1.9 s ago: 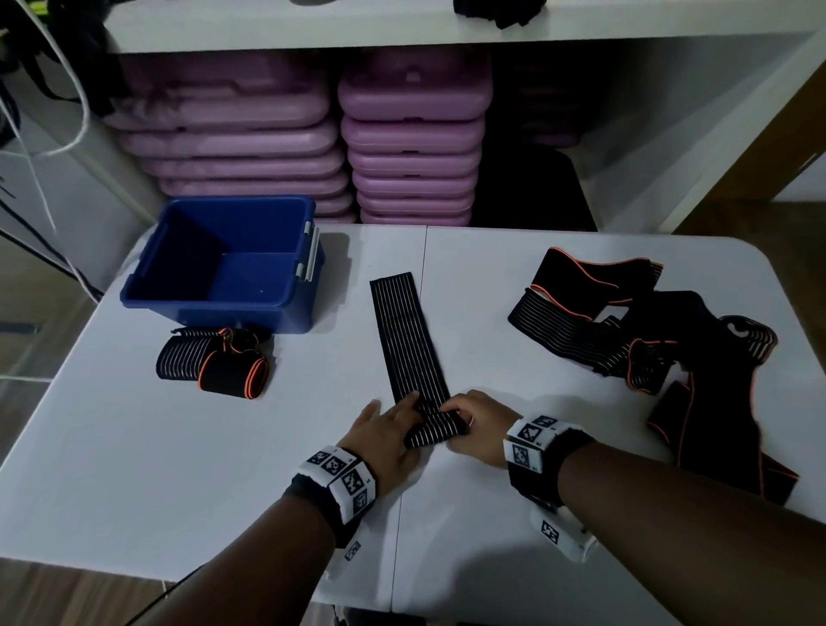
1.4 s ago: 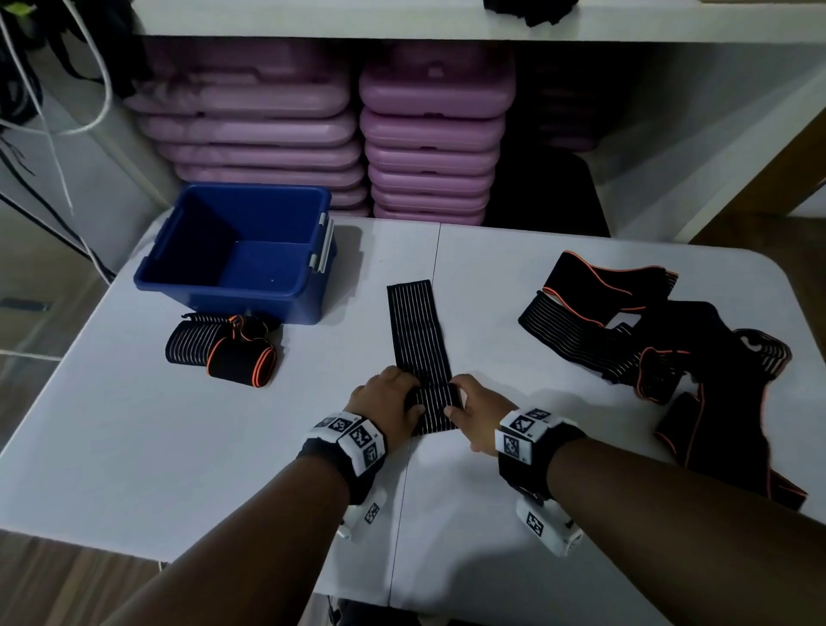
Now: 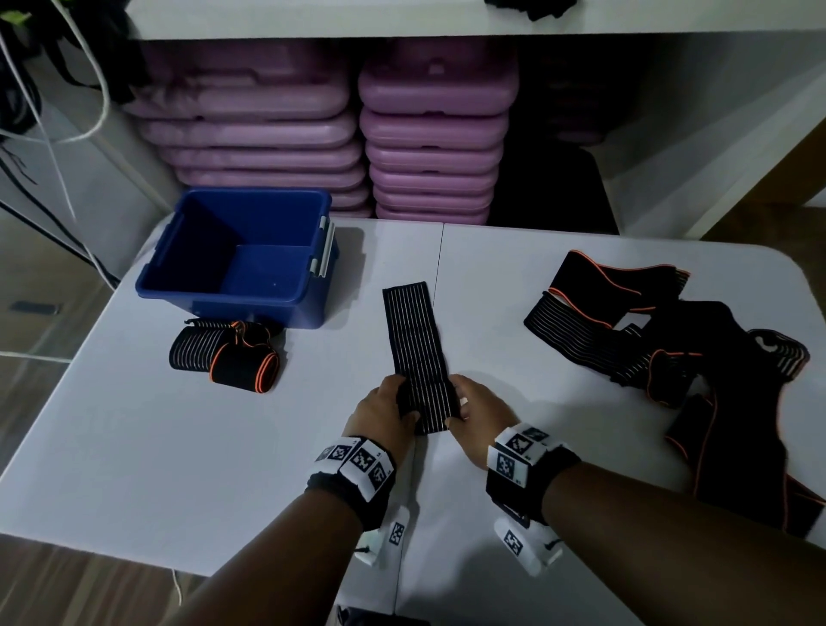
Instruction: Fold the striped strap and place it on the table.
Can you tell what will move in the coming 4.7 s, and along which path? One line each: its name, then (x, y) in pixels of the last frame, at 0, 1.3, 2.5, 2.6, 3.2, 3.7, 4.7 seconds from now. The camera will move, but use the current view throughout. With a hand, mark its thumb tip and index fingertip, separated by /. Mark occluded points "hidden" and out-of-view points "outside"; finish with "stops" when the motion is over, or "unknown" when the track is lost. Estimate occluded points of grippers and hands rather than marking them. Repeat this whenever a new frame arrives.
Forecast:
black strap with white stripes: (418, 359) (429, 386) (438, 382) (438, 383) (438, 384) (439, 376) (443, 378)
left hand: (412, 408)/(402, 375) (427, 433)/(431, 426) (443, 437)/(440, 389) (443, 440)/(440, 391) (421, 434)/(429, 396) (424, 429)/(432, 377) (440, 393)/(436, 372)
right hand: (450, 416)/(442, 381) (438, 444)/(441, 428) (452, 444)/(448, 405) (453, 444)/(449, 407) (452, 442)/(451, 388) (454, 432)/(447, 390) (453, 390)/(467, 377)

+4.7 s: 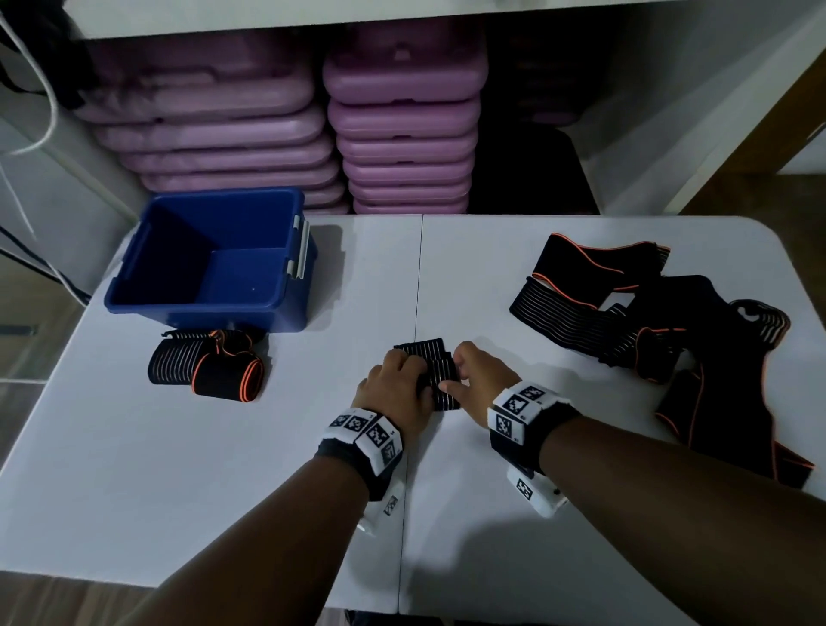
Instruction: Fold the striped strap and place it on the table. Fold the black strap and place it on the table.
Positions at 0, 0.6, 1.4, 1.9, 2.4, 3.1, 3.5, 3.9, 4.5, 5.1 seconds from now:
black strap with white stripes: (431, 372) (406, 376) (295, 367) (286, 364) stops
black strap with orange edges: (659, 346) (659, 346) (659, 346) (659, 346) (659, 346) (659, 346) (659, 346) (659, 346) (667, 351) (809, 371)
left hand: (429, 388)/(424, 366) (397, 407)/(395, 372) (236, 391)/(241, 364) (230, 396)/(235, 358) (201, 390)/(201, 333) (221, 386)/(220, 384) (392, 402)/(390, 397) (604, 412)/(597, 392) (657, 366)/(653, 340) outside
right hand: (442, 384)/(456, 369) (416, 398)/(428, 366) (313, 389)/(304, 353) (299, 388)/(295, 352) (288, 391)/(296, 343) (324, 388)/(340, 350) (510, 411)/(521, 389) (714, 449)/(711, 427) (726, 456)/(716, 434) (779, 384)/(764, 351)

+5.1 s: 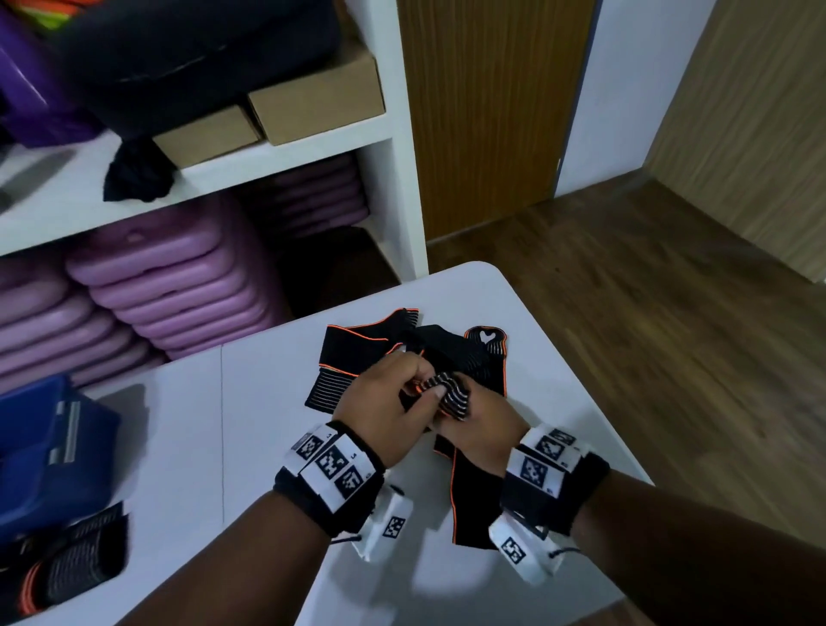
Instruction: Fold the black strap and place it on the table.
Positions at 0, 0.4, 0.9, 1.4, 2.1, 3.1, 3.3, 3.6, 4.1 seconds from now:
black strap with orange edges: (436, 394) (408, 401) (364, 406) (378, 403) (401, 424) (147, 438) (119, 443) (101, 457) outside
left hand: (439, 388)/(434, 381) (424, 429)/(421, 383) (353, 355)/(359, 342) (377, 402)/(352, 335) (344, 358)/(387, 376) (127, 480)/(138, 456) (97, 525)/(106, 495) (23, 527)/outside outside
right hand: (421, 412)/(422, 386) (416, 369)/(407, 356) (475, 418)/(502, 389) (475, 396)/(479, 374) (423, 423)/(396, 354) (131, 341)/(133, 344) (119, 338)/(111, 330) (147, 386)/(157, 371) (58, 541)/(73, 517)

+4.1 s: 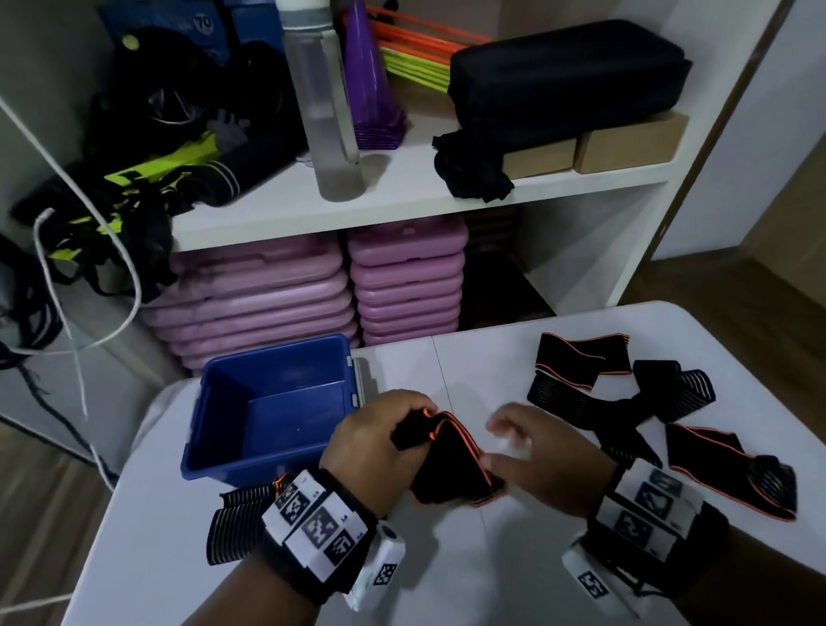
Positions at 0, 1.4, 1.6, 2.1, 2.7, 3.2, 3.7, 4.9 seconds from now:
black strap with orange edges: (449, 461) (451, 448) (452, 442) (483, 394) (481, 417) (497, 409) (509, 435) (496, 445)
left hand: (426, 439)/(436, 403) (443, 402)/(434, 344) (436, 396)/(445, 365) (488, 437)/(479, 368) (477, 397)/(473, 363) (479, 483)/(475, 453) (431, 405)/(448, 388) (575, 527)/(563, 509)
right hand: (483, 458)/(488, 442) (455, 377)/(454, 364) (445, 374)/(462, 364) (469, 387)/(454, 372) (491, 388)/(474, 356) (531, 341)/(503, 317) (561, 438)/(548, 421) (562, 526)/(558, 512)

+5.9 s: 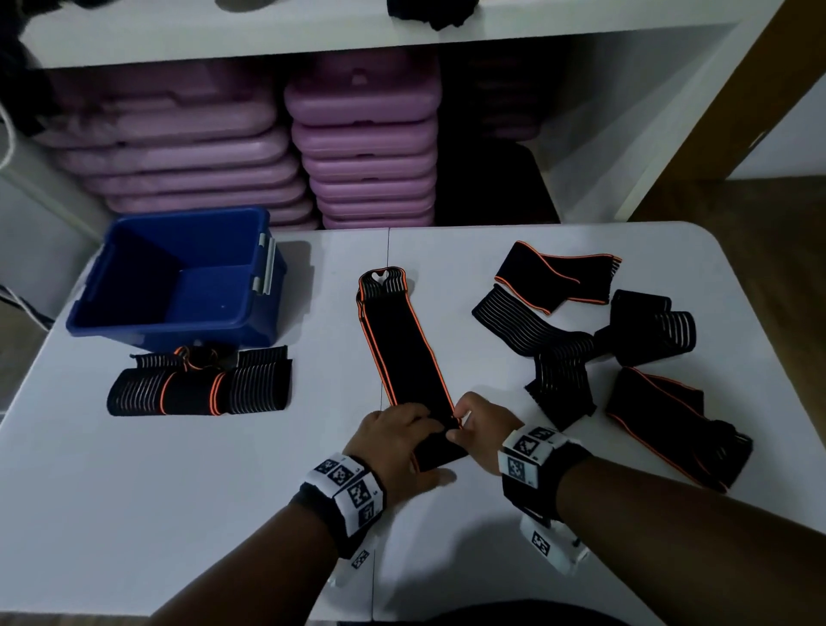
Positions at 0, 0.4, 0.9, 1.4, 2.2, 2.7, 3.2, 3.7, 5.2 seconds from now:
black strap with orange edges: (405, 364) (411, 371) (410, 376) (402, 374) (395, 369) (407, 377) (411, 379) (407, 385) (410, 404)
left hand: (452, 470)/(446, 423) (391, 402)/(450, 360) (377, 409)/(438, 376) (414, 427)/(445, 375) (423, 482)/(418, 456) (422, 456)/(418, 445) (419, 445)/(418, 399) (411, 418)/(386, 378) (389, 321)/(395, 293)
right hand: (448, 432)/(457, 417) (456, 437)/(455, 418) (455, 446)/(455, 421) (451, 440)/(456, 428) (449, 463)/(442, 430) (439, 456)/(441, 443) (436, 443)/(432, 401) (435, 447)/(424, 390) (437, 448)/(421, 389)

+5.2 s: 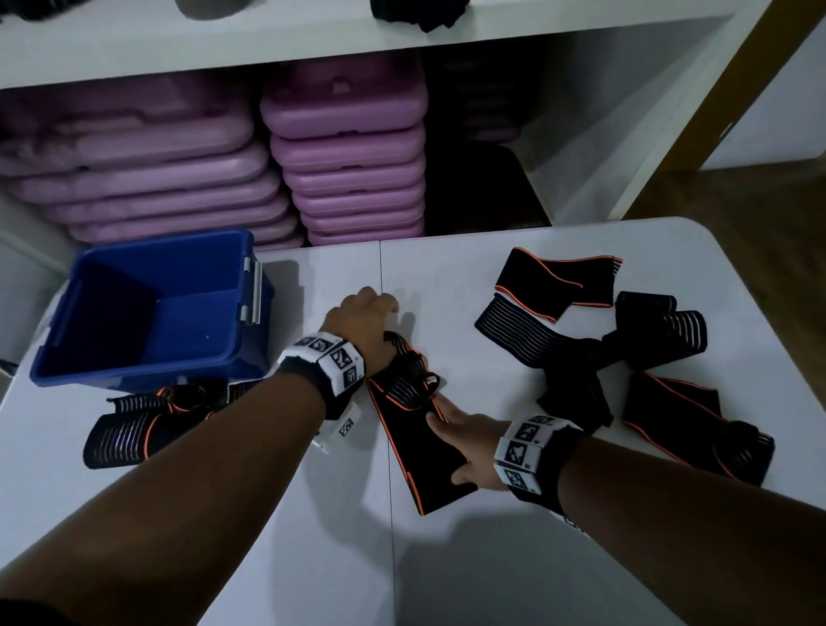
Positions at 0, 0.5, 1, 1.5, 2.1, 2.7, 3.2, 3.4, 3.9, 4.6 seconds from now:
black strap with orange edges: (419, 430) (420, 425) (412, 413) (407, 407) (410, 396) (408, 391) (407, 384) (410, 388) (422, 446) (422, 443)
left hand: (391, 342)/(395, 312) (391, 367)/(389, 352) (366, 340)/(359, 307) (451, 519)/(428, 468) (427, 476)/(422, 443) (408, 431)/(406, 411) (414, 449)/(409, 408) (415, 455)/(415, 410) (429, 488)/(420, 456) (416, 477)/(413, 429)
right hand: (452, 474)/(429, 412) (454, 473)/(431, 410) (453, 472)/(429, 411) (451, 471)/(428, 408) (440, 475)/(433, 441) (431, 438)/(435, 408) (440, 458)/(429, 403) (436, 448)/(431, 411) (437, 475)/(441, 457) (432, 486)/(435, 435)

